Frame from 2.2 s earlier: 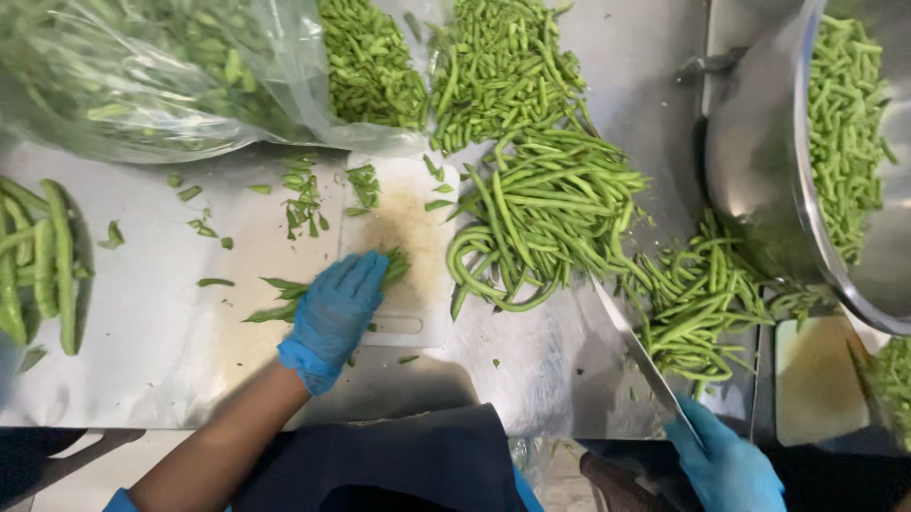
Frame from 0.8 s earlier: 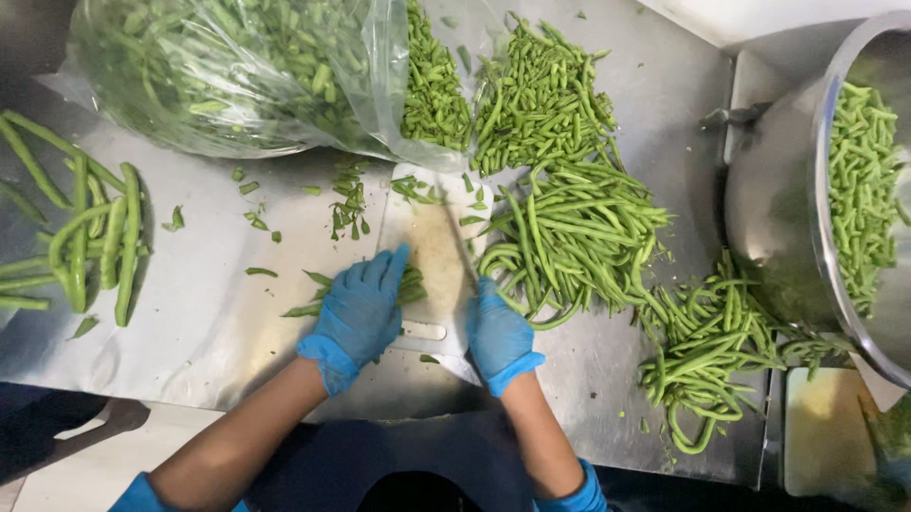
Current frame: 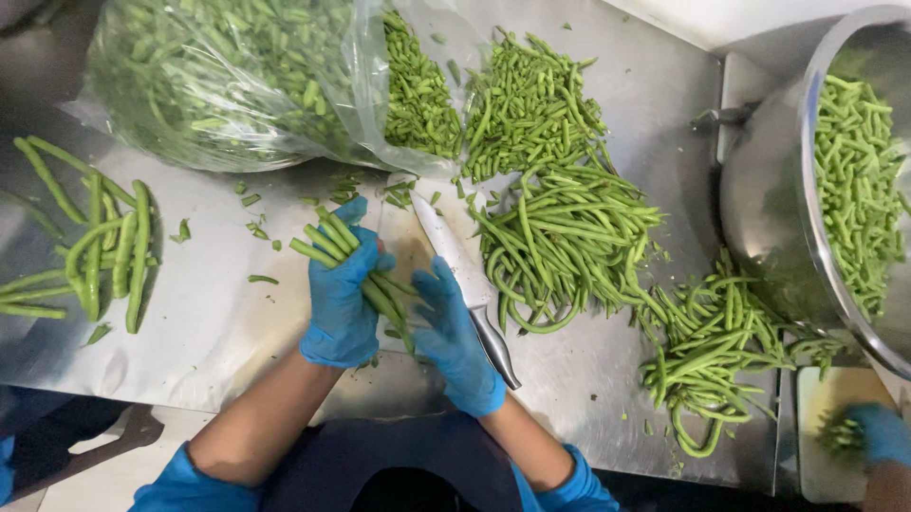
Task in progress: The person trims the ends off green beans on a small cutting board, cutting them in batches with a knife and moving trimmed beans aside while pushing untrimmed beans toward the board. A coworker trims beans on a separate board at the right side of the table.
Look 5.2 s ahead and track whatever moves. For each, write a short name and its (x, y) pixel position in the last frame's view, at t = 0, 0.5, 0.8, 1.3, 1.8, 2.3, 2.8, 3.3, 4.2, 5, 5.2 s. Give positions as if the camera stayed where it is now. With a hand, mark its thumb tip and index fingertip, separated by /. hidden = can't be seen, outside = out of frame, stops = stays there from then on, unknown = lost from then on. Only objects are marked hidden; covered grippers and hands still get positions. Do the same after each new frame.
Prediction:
steel kitchen knife: (467, 289) (467, 289) (467, 289) (467, 289) (467, 289) (475, 266) (437, 284) (427, 279) (461, 292) (479, 290) (470, 290)
bunch of green beans: (356, 270) (379, 274) (373, 268) (377, 282) (382, 286) (390, 290) (383, 301) (383, 304) (147, 248) hidden hidden
left hand: (375, 246)/(357, 204) (418, 264)/(400, 234) (404, 255)/(403, 243) (375, 300)/(356, 243) (385, 301)/(401, 254) (387, 312)/(416, 268) (387, 312)/(411, 266) (395, 302)/(410, 260) (214, 237)/(188, 205) (587, 225)/(611, 200) (585, 226)/(600, 212)
right hand: (418, 334)/(437, 262) (454, 287)/(427, 263) (402, 337)/(417, 266) (418, 287)/(405, 266) (431, 304)/(437, 287) (484, 324)/(497, 288) (452, 344)/(462, 319) (435, 318)/(439, 302) (463, 336)/(466, 313) (473, 322)/(473, 299) (466, 324)/(464, 313)

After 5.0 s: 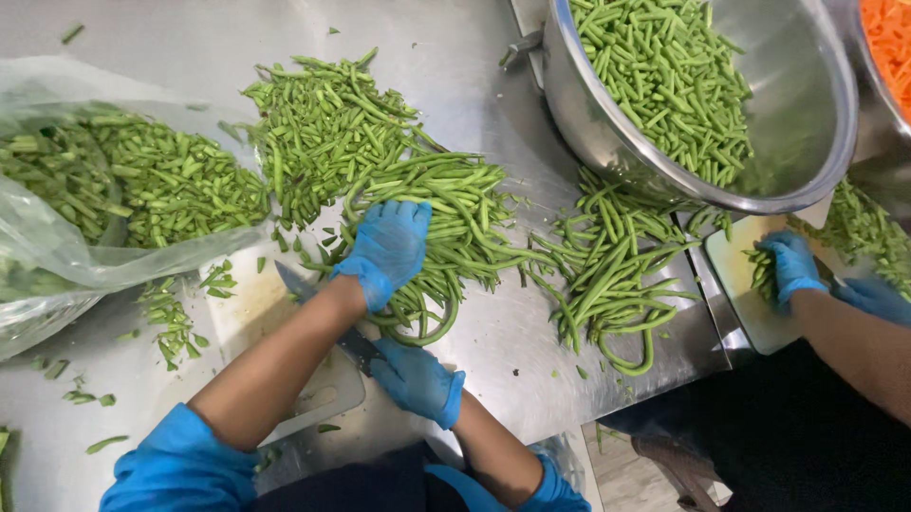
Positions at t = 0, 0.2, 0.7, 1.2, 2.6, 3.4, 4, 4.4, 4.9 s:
steel kitchen knife: (346, 338) (345, 339) (344, 338) (344, 340) (357, 323) (319, 335) (328, 329) (286, 351) (294, 347)
bunch of green beans: hidden hidden (411, 224) (409, 230) (248, 357) (243, 376) (239, 384) (239, 394) (240, 395)
left hand: (427, 220)/(439, 183) (428, 221)/(437, 199) (430, 216)/(435, 201) (438, 236)/(444, 212) (270, 360)/(261, 345) (289, 372)/(268, 322) (275, 393)/(237, 349) (293, 375)/(250, 330) (285, 365)/(283, 350)
right hand: (373, 364)/(368, 338) (372, 367)/(373, 353) (372, 369)/(374, 358) (371, 370)/(374, 364) (381, 361)/(386, 332) (359, 375)/(356, 337) (370, 380)/(366, 334) (344, 397)/(330, 351) (345, 394)/(335, 348)

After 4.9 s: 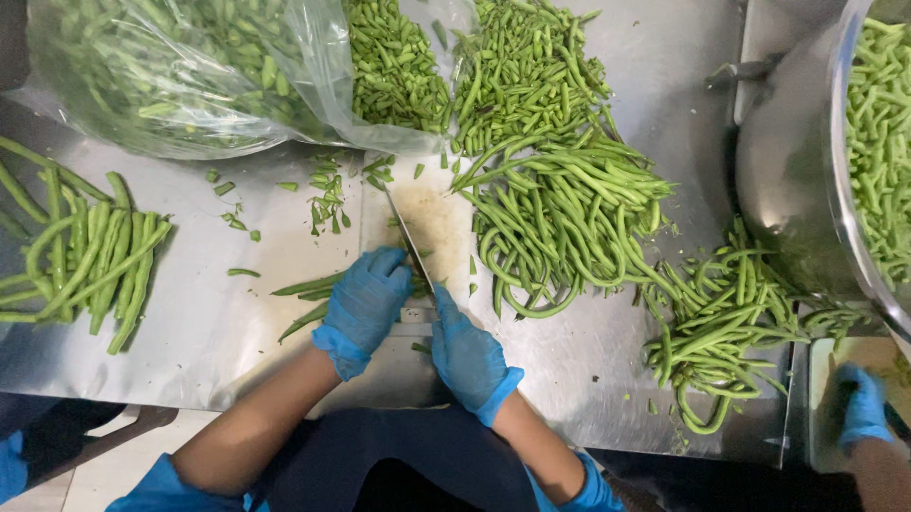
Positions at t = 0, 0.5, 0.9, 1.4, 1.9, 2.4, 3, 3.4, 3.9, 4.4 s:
steel kitchen knife: (421, 269) (416, 273) (415, 271) (419, 248) (488, 238) (451, 238) (461, 243) (460, 242) (432, 242) (446, 255)
bunch of green beans: (353, 289) (351, 288) (351, 288) (346, 287) (365, 252) (381, 243) (375, 254) (371, 255) (364, 256) (362, 258)
left hand: (400, 280)/(405, 266) (397, 289)/(394, 259) (398, 282)/(397, 258) (387, 290)/(388, 240) (404, 239)/(415, 211) (378, 206)/(352, 173) (361, 293)/(291, 236) (382, 265)/(387, 246) (404, 287)/(417, 243) (412, 286)/(412, 214)
right hand: (437, 329)/(444, 284) (440, 341)/(442, 289) (429, 348)/(437, 289) (446, 300)/(440, 252) (487, 281)/(506, 236) (458, 284)/(470, 239) (464, 286)/(478, 240) (466, 289)/(481, 241) (450, 290)/(450, 241) (451, 302)/(464, 255)

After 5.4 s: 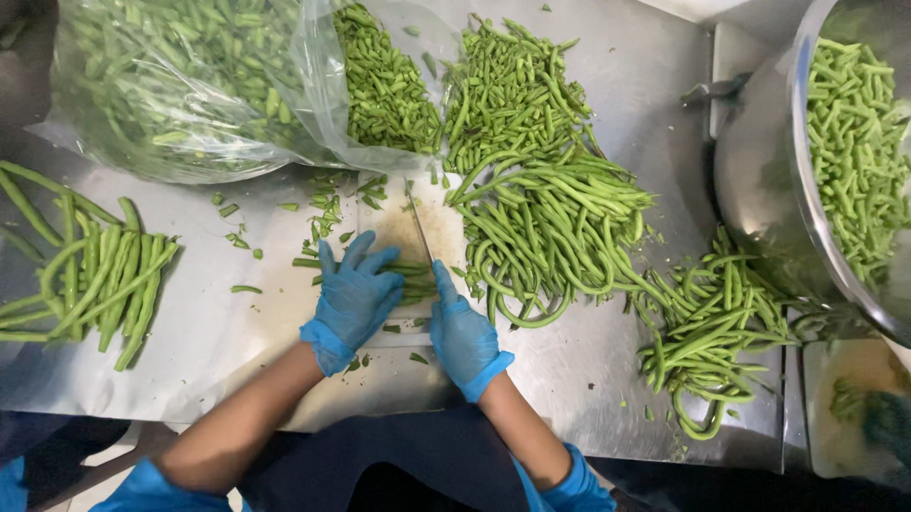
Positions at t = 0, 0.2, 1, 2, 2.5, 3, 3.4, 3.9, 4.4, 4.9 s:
steel kitchen knife: (430, 262) (429, 262) (429, 269) (460, 274) (458, 280) (453, 282) (449, 292) (446, 289) (448, 293) (453, 297)
bunch of green beans: (370, 280) (367, 280) (375, 286) (367, 293) (357, 297) (80, 250) (87, 271) stops
bunch of green beans: hidden hidden hidden hidden hidden hidden hidden hidden (613, 200) (523, 226)
left hand: (408, 287)/(409, 274) (429, 289)/(428, 276) (413, 294)/(406, 235) (408, 298)/(386, 253) (371, 286)/(375, 275) (121, 245)/outside (408, 243)/(426, 203) (604, 215)/(654, 175) (620, 222)/(646, 198) (512, 246)/(518, 217)
right hand: (437, 311)/(444, 261) (435, 308)/(443, 259) (441, 343)/(450, 282) (464, 311)/(476, 264) (464, 313)/(470, 265) (455, 316)/(467, 268) (446, 321)/(459, 273) (449, 318)/(452, 278) (451, 315)/(454, 268) (451, 305)/(462, 259)

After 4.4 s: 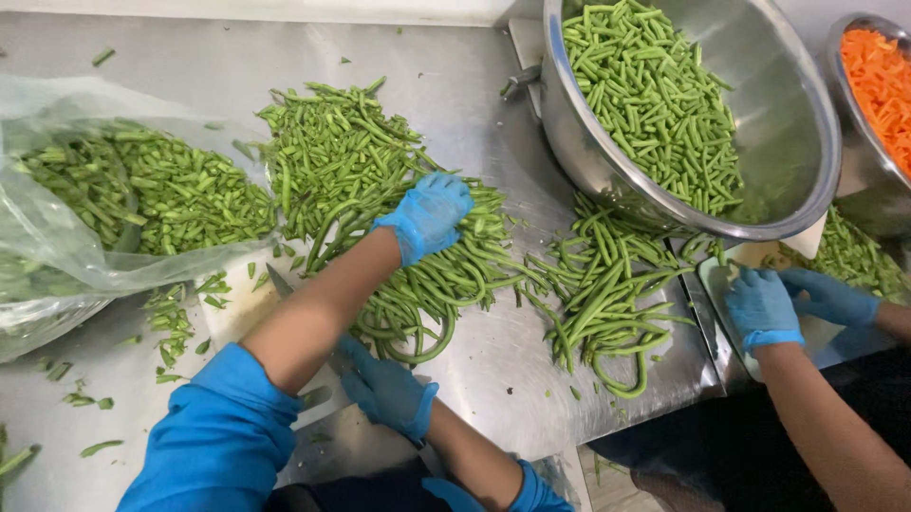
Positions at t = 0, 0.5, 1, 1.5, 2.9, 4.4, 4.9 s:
steel kitchen knife: (336, 357) (343, 358) (337, 333) (326, 342) (330, 345) (331, 334) (343, 324)
bunch of green beans: (453, 210) (360, 271) (243, 368) (235, 383) (238, 380) (254, 379) (268, 368)
left hand: (468, 228)/(480, 198) (359, 293)/(350, 265) (298, 378)/(267, 319) (311, 371)/(273, 314) (249, 398)/(245, 377) (296, 385)/(307, 355) (326, 357)/(329, 343)
right hand: (344, 378)/(337, 330) (344, 367)/(340, 319) (361, 376)/(358, 326) (355, 384)/(349, 333) (356, 383)/(353, 336) (363, 390)/(353, 341) (370, 379)/(365, 332)

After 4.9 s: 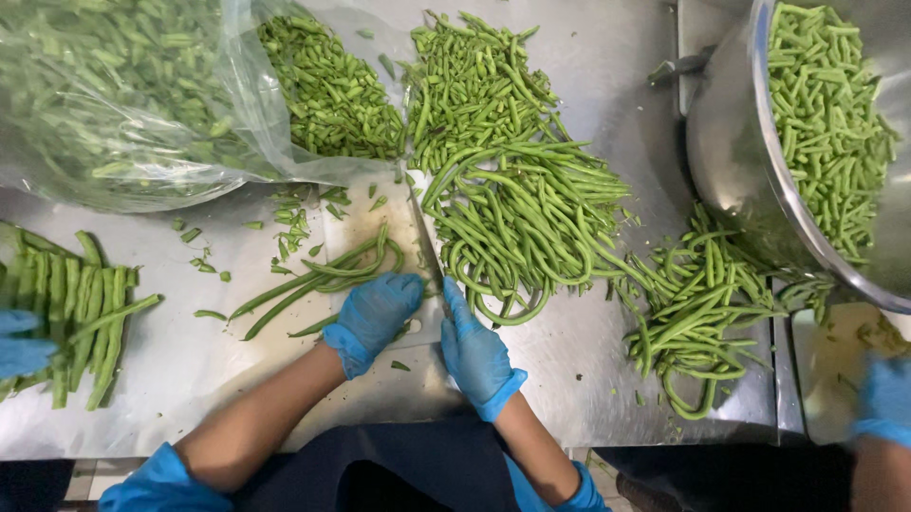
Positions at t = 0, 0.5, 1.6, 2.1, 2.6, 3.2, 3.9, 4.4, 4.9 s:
steel kitchen knife: (434, 267) (429, 291) (444, 274) (446, 276) (433, 279) (432, 276) (456, 280) (426, 282) (418, 280)
bunch of green beans: (363, 289) (365, 289) (360, 289) (374, 292) (368, 310) (373, 299) (152, 303) outside outside
few long curved green beans: (316, 279) (316, 279) (316, 279) (316, 279) (316, 279) (316, 279) (316, 279) (316, 279) (306, 261)
left hand: (417, 294)/(423, 282) (403, 296)/(408, 288) (409, 279)/(430, 230) (360, 260)/(349, 251) (388, 323)/(407, 288) (417, 292)/(426, 272) (213, 266)/(215, 256) (245, 291)/(228, 260) (274, 275)/(274, 265)
right hand: (445, 326)/(453, 280) (447, 348)/(448, 299) (451, 309)/(465, 265) (453, 322)/(463, 283) (441, 321)/(449, 283) (445, 335)/(450, 287) (459, 312)/(470, 263) (441, 327)/(441, 277) (446, 328)/(436, 284)

